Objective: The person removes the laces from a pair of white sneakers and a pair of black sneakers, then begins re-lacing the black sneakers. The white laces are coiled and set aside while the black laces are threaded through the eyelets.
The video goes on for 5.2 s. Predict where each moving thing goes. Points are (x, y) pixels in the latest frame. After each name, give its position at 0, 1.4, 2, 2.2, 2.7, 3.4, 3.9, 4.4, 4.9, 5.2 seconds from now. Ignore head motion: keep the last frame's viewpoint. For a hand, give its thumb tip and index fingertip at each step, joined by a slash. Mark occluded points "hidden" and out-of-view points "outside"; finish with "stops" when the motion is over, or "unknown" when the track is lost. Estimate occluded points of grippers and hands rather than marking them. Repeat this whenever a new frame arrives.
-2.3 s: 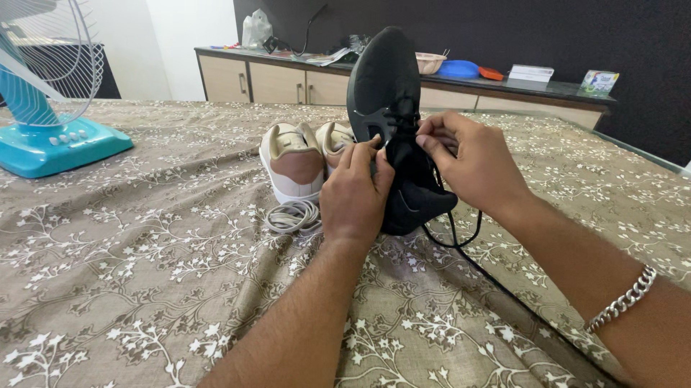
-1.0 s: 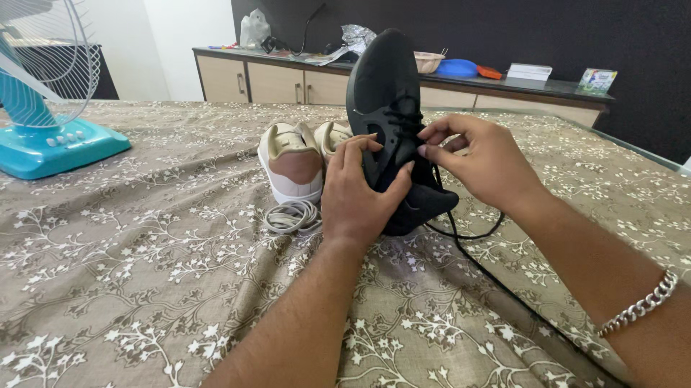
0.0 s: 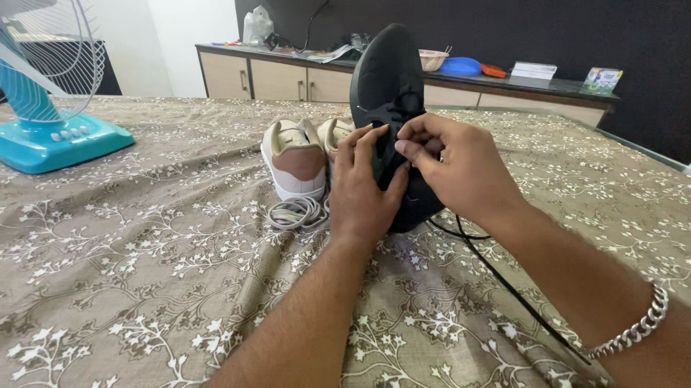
black shoelace: (399, 140) (406, 136) (417, 144) (406, 146) (415, 139) (411, 147) (397, 148) (417, 145) (410, 153) (380, 170)
left hand: (405, 170)/(382, 128) (405, 166)/(368, 130) (396, 168)/(373, 134) (393, 170)/(376, 144) (395, 168)/(379, 148) stops
right hand: (402, 148)/(405, 139) (412, 148)/(411, 136) (422, 151)/(421, 139) (409, 155)/(407, 140) (423, 145)/(422, 130) (417, 154)/(417, 142) (402, 156)/(404, 146) (425, 157)/(423, 139) (414, 156)/(411, 146) (390, 176)/(388, 169)

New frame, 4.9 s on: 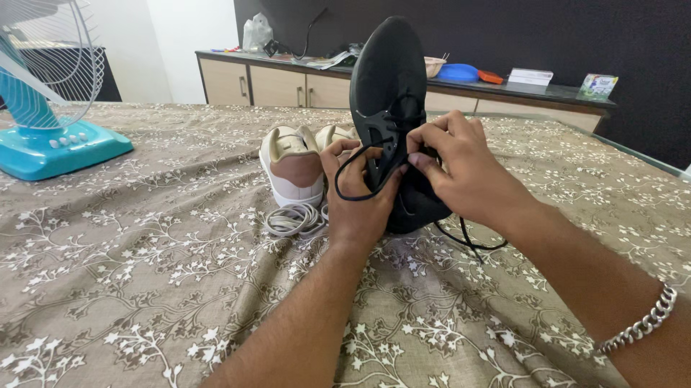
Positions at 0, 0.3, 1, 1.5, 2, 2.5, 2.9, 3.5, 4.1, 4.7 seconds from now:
black shoelace: (408, 157) (379, 175) (413, 156) (372, 180) (411, 160) (405, 164) (387, 168) (405, 160) (412, 157) (406, 164)
right hand: (412, 161)/(410, 151) (388, 181)/(386, 173) (419, 160)/(420, 151) (390, 183)/(382, 175) (431, 161)/(424, 148) (411, 167)/(409, 157) (395, 170)/(394, 167) (411, 161)/(405, 152) (420, 160)/(420, 150) (418, 164)/(412, 158)

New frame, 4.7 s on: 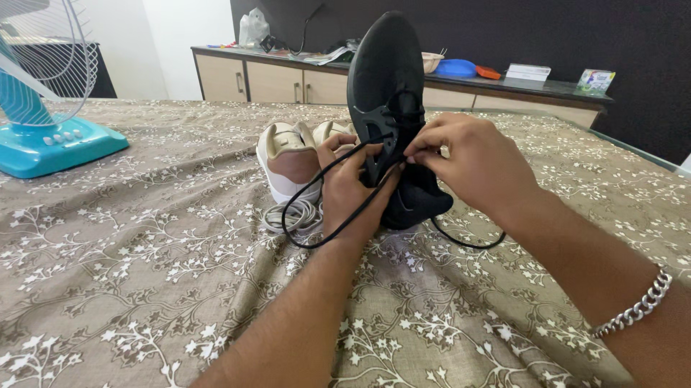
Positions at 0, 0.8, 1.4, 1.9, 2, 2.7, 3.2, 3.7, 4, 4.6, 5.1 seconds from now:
black shoelace: (404, 158) (410, 119) (410, 126) (426, 114) (422, 112) (421, 115) (434, 115) (415, 122) (417, 123) (416, 120) (427, 116)
left hand: (399, 169)/(380, 148) (394, 154)/(380, 148) stops
right hand: (416, 159)/(411, 153) (414, 126)/(414, 113) (412, 136)/(414, 122) (434, 108)/(434, 109) (425, 118)/(429, 110) (426, 122)/(428, 112) (446, 110)/(436, 119) (416, 134)/(420, 118) (422, 128)/(426, 122) (421, 130)/(424, 115) (433, 116)/(429, 118)

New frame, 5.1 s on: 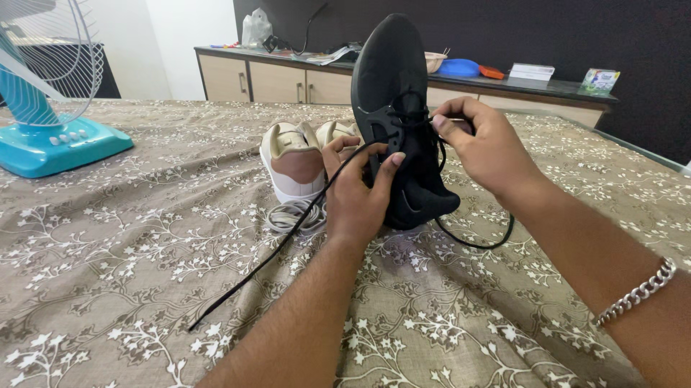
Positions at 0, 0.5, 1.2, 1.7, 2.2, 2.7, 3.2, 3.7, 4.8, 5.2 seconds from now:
black shoelace: (430, 119) (425, 123) (433, 121) (424, 124) (428, 120) (417, 127) (439, 121) (421, 126) (428, 120) (418, 120)
right hand: (435, 119)/(432, 121) (431, 131)/(433, 117) (440, 119)/(435, 123) (430, 133)/(430, 121) (437, 123)/(437, 125) (420, 134)/(422, 120) (450, 117)/(445, 120) (427, 130)/(428, 125) (435, 122)/(433, 121) (425, 127)/(427, 116)

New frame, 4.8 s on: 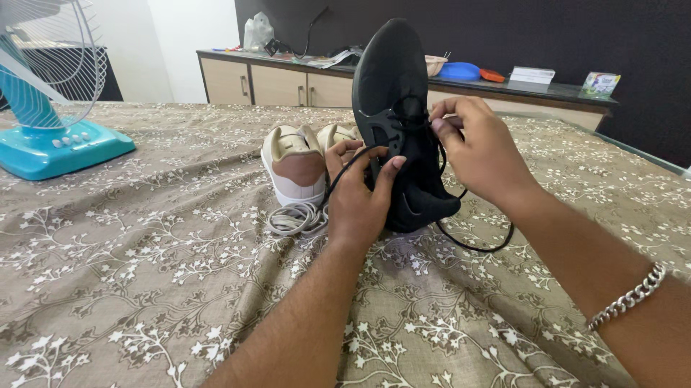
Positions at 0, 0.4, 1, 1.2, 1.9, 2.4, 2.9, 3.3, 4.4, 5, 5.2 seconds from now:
black shoelace: (430, 122) (420, 122) (440, 116) (427, 115) (420, 126) (439, 125) (423, 125) (440, 123) (430, 129) (515, 187) (477, 240)
left hand: (399, 161)/(383, 152) (398, 162)/(382, 153) (400, 161)/(381, 152) (399, 161)/(381, 152) (399, 160)/(380, 154) (398, 160)/(379, 156) (398, 160)/(380, 155) (398, 159)/(381, 155) (386, 152)/(382, 159) (395, 159)/(383, 158) (396, 158)/(382, 157)
right hand: (436, 124)/(435, 122) (427, 129)/(429, 118) (448, 112)/(444, 116) (437, 124)/(438, 115) (423, 136)/(422, 125) (449, 121)/(440, 125) (428, 129)/(432, 124) (455, 116)/(443, 122) (438, 132)/(441, 133) (488, 116)/(490, 113) (472, 130)/(480, 121)

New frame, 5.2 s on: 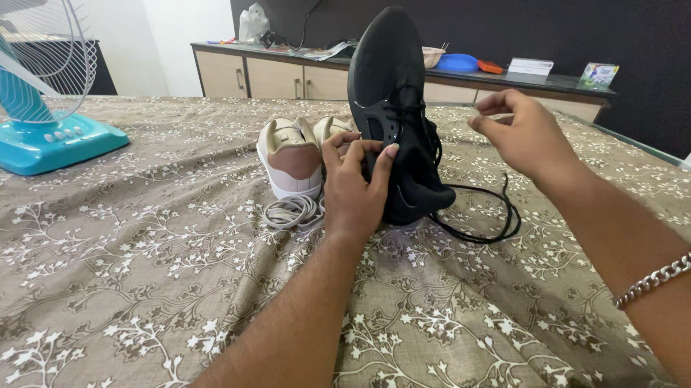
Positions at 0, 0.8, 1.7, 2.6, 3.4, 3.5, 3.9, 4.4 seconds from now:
black shoelace: (475, 232) (419, 128) (424, 129) (407, 132) (416, 137) (412, 141) (382, 147) (420, 130)
left hand: (393, 149)/(379, 149) (412, 164)/(380, 150) (413, 165)/(380, 149) (412, 166)/(379, 148) (413, 165)/(381, 151) (414, 166)/(381, 150) (408, 168)/(376, 146) (412, 164)/(378, 149)
right hand: (470, 120)/(479, 112) (423, 138)/(427, 125) (427, 142)/(421, 123) (413, 146)/(414, 128) (416, 145)/(422, 138) (414, 150)/(420, 142) (391, 152)/(393, 141) (423, 144)/(426, 128)

